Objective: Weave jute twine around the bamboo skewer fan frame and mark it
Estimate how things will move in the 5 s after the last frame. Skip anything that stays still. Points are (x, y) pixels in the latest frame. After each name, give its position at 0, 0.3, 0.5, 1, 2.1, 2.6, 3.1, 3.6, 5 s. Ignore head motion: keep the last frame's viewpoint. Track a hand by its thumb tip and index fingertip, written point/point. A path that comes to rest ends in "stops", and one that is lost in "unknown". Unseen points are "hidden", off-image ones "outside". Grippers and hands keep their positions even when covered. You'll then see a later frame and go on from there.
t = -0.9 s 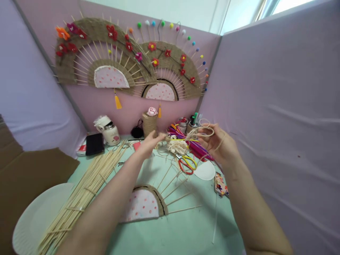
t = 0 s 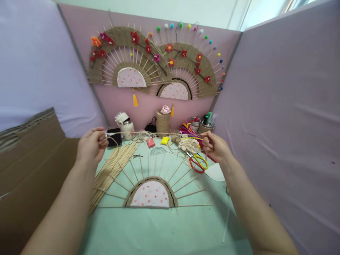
length of jute twine: (154, 133) (154, 136) (152, 138) (158, 147) (176, 148) (175, 154) (172, 151) (170, 161) (175, 164)
left hand: (107, 135)/(103, 130) (83, 146)/(74, 144) (75, 150)/(63, 148) (114, 153)/(111, 147) (174, 145)/(174, 146) (173, 157)/(174, 158) (160, 148)/(157, 150) (170, 157)/(168, 159) (174, 160)/(172, 164)
right hand: (207, 131)/(205, 135) (224, 131)/(223, 130) (229, 130)/(227, 130) (209, 144)/(207, 140) (180, 145)/(180, 145) (176, 155)/(178, 157) (185, 153)/(183, 154) (169, 159)/(170, 161) (175, 160)/(174, 160)

